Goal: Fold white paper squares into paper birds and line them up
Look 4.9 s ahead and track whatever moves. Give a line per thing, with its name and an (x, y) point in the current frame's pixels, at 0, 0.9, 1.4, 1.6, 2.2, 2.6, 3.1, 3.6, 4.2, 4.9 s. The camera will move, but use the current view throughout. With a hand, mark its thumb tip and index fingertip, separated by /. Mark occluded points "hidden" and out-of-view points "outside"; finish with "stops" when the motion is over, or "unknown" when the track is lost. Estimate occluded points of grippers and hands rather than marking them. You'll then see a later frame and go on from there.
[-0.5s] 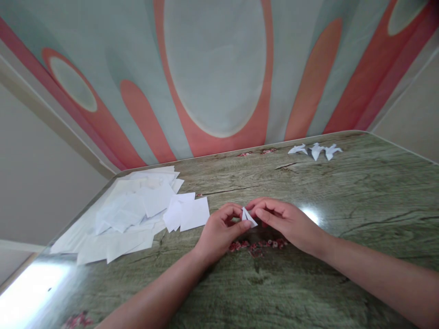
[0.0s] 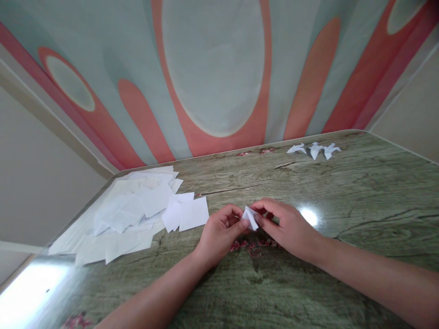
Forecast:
folded white paper square: (250, 218) (243, 205) (244, 209) (248, 212) (247, 227) (251, 227) (251, 225) stops
left hand: (252, 222)/(247, 222) (232, 205)/(229, 211) (239, 209)/(232, 214) (243, 218)/(236, 198) (249, 225)/(248, 228) (246, 226)/(246, 218) (242, 224)/(249, 219) (242, 225)/(248, 222) (235, 220)/(241, 221) (246, 223)/(247, 222)
right hand: (254, 218)/(250, 217) (256, 210)/(262, 215) (258, 212)/(258, 215) (259, 210)/(259, 213) (254, 227)/(254, 226) (253, 227)/(253, 222) (258, 223)/(253, 221) (258, 223)/(253, 221) (260, 218)/(257, 217) (259, 219)/(254, 215)

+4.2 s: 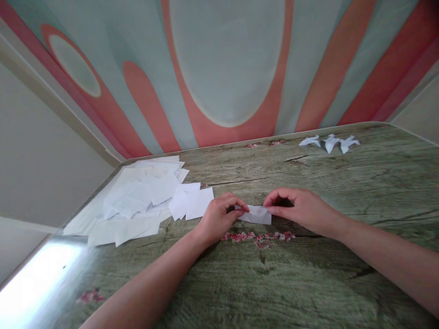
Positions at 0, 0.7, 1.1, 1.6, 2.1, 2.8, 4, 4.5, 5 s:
folded white paper square: (256, 215) (256, 216) (250, 209) (258, 207) (265, 212) (254, 228) (254, 218) (253, 221) (253, 215)
left hand: (243, 211)/(249, 213) (254, 214)/(255, 213) (251, 202)/(248, 201) (255, 203)/(248, 205) (256, 204)/(254, 207) (255, 208)/(252, 216) (255, 218)/(258, 210) (252, 215)/(252, 214) (260, 222)/(261, 207)
right hand: (269, 210)/(265, 209) (268, 211)/(262, 206) (266, 210)/(261, 202) (266, 205)/(261, 201) (267, 205)/(262, 204) (262, 216)/(265, 218) (263, 214)/(263, 213) (262, 216)/(259, 215) (263, 214)/(258, 211)

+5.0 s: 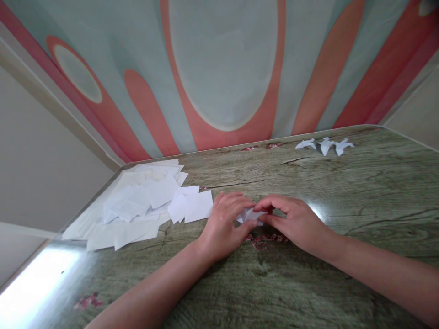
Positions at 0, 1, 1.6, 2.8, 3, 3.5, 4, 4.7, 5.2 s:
folded white paper square: (251, 218) (259, 222) (261, 222) (257, 218) (258, 218) (258, 219) (257, 221) (257, 221) (254, 221)
left hand: (257, 224)/(259, 209) (256, 224)/(258, 224) (256, 223)/(259, 225) (252, 220)/(259, 214) (255, 219)/(260, 217) (255, 219)/(258, 220) (254, 218)/(260, 219) (255, 217)/(260, 219) (254, 215)/(256, 219)
right hand: (261, 216)/(255, 213) (262, 217)/(256, 217) (264, 216)/(260, 219) stops

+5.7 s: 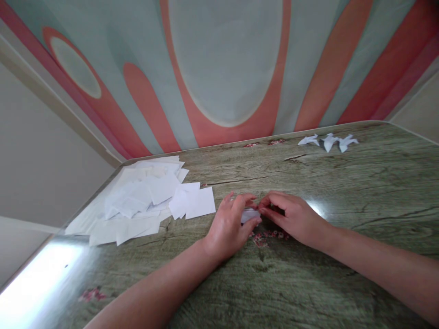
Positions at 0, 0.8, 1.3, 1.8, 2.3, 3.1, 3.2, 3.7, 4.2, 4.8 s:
folded white paper square: (251, 216) (253, 215) (251, 216) (254, 215) (252, 205) (255, 208) (255, 208) (255, 210) stops
left hand: (257, 220)/(256, 202) (250, 221)/(255, 204) (250, 219)/(254, 210) (248, 215)/(252, 217) (253, 214)/(253, 212) (248, 210)/(250, 211) (247, 210)/(250, 211) (253, 210)/(254, 209) stops
right hand: (262, 209)/(262, 213) (266, 207)/(261, 211) (264, 214)/(258, 218) (263, 214)/(258, 217) (261, 211)/(260, 214) (264, 208)/(258, 204) (264, 208)/(260, 205) (262, 209)/(258, 201) (261, 204)/(263, 210) (260, 205)/(264, 211)

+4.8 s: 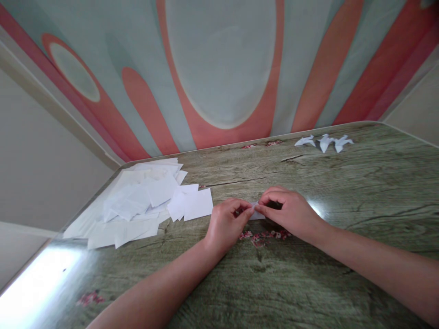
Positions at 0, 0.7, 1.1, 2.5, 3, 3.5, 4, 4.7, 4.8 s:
folded white paper square: (255, 211) (255, 207) (254, 206) (250, 207) (256, 212) (256, 217) (259, 216) (260, 219) (256, 217)
left hand: (252, 210)/(253, 211) (250, 210)/(250, 205) (254, 211)/(251, 209) (248, 206)/(242, 212) (252, 215)/(254, 199) (252, 212)/(250, 215) (251, 213)/(254, 214) (248, 216)/(255, 217) (246, 213)/(251, 213)
right hand: (258, 206)/(262, 212) (260, 204)/(262, 205) (260, 206)/(261, 207) (258, 215)/(259, 210) (259, 215)/(259, 217) (258, 218)/(257, 215) (262, 212)/(258, 213) (262, 211)/(257, 215) (262, 215)/(256, 213)

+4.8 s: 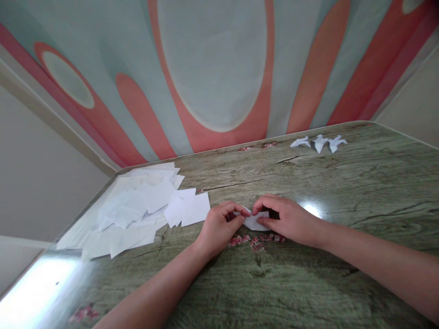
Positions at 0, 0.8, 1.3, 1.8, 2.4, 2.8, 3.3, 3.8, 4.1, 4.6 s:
left hand: (244, 217)/(249, 217) (251, 225)/(254, 213) (250, 221)/(249, 218) stops
right hand: (260, 218)/(254, 217) (258, 219)/(254, 220) (258, 214)/(255, 214) (256, 215)/(258, 219) (255, 214)/(258, 223) (255, 217)/(258, 225) (255, 220)/(259, 228) (256, 218)/(254, 219) (254, 224)/(255, 222) (254, 223)/(255, 225)

